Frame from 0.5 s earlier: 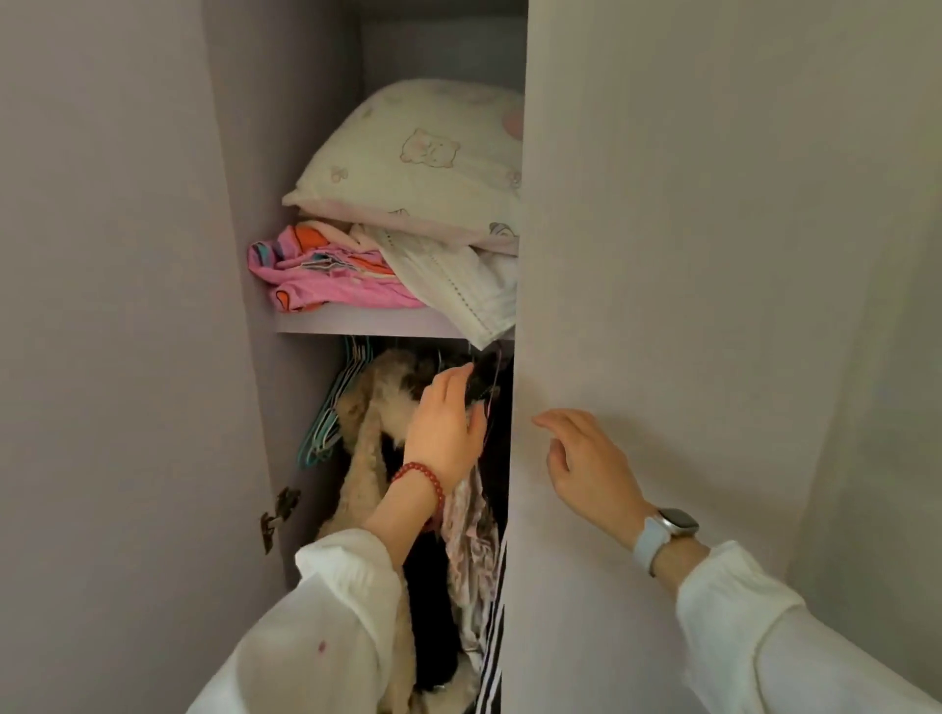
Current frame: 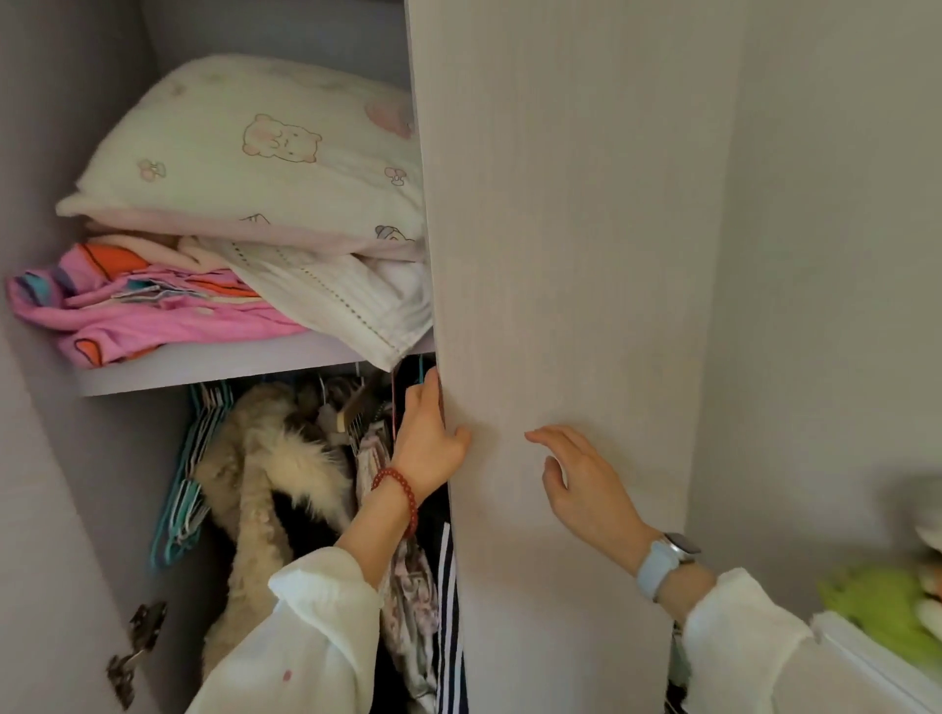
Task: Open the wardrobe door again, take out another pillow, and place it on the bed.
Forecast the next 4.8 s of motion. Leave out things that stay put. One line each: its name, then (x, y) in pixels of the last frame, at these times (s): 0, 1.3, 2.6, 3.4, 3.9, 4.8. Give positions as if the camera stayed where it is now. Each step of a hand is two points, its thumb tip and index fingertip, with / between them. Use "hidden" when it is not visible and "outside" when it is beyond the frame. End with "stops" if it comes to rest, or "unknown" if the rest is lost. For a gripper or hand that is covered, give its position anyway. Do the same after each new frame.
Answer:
pale wood wardrobe door with lilac inner face: (574, 339) (913, 315) outside outside outside hidden
white and pink Hello Kitty pillow: (272, 155) (272, 155) (415, 61) hidden hidden hidden
left hand: (464, 421)/(445, 361) (892, 412)/(939, 361) outside outside unknown
right hand: (549, 457)/(525, 432) outside outside unknown

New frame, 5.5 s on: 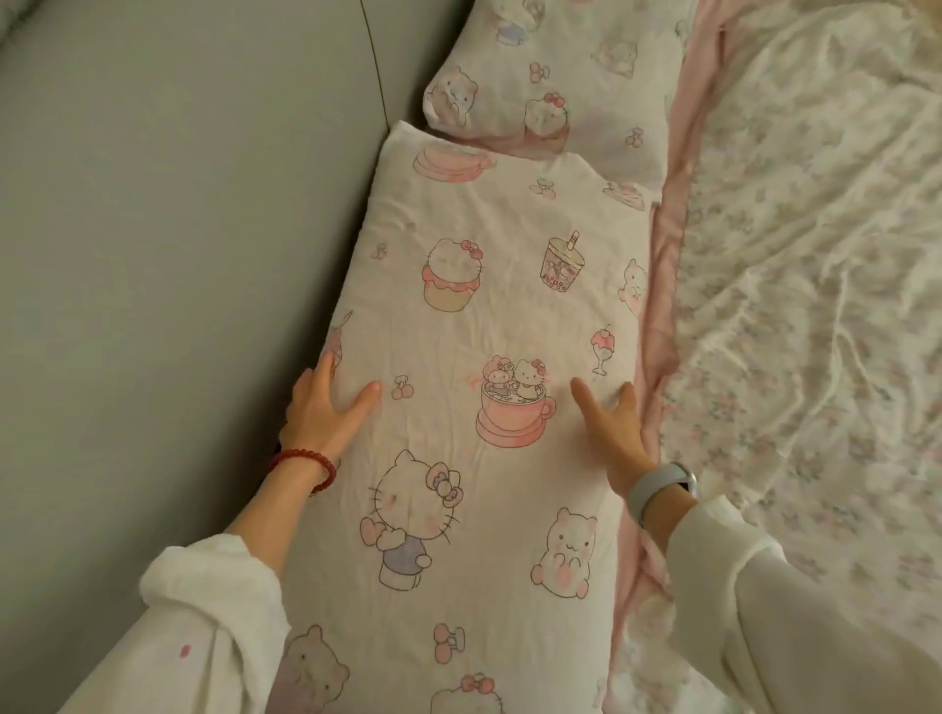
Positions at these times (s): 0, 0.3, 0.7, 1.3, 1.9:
white and pink Hello Kitty pillow: (471, 434) (475, 402) (498, 398) (470, 438) (468, 450)
left hand: (385, 382)/(336, 347) (380, 359)/(337, 322) (404, 351)/(368, 315) (324, 452)/(307, 435) (368, 462)/(320, 416)
right hand: (568, 379)/(610, 377) (585, 375)/(600, 361) (597, 379)/(630, 371) (575, 514)/(598, 487) (542, 511)/(608, 477)

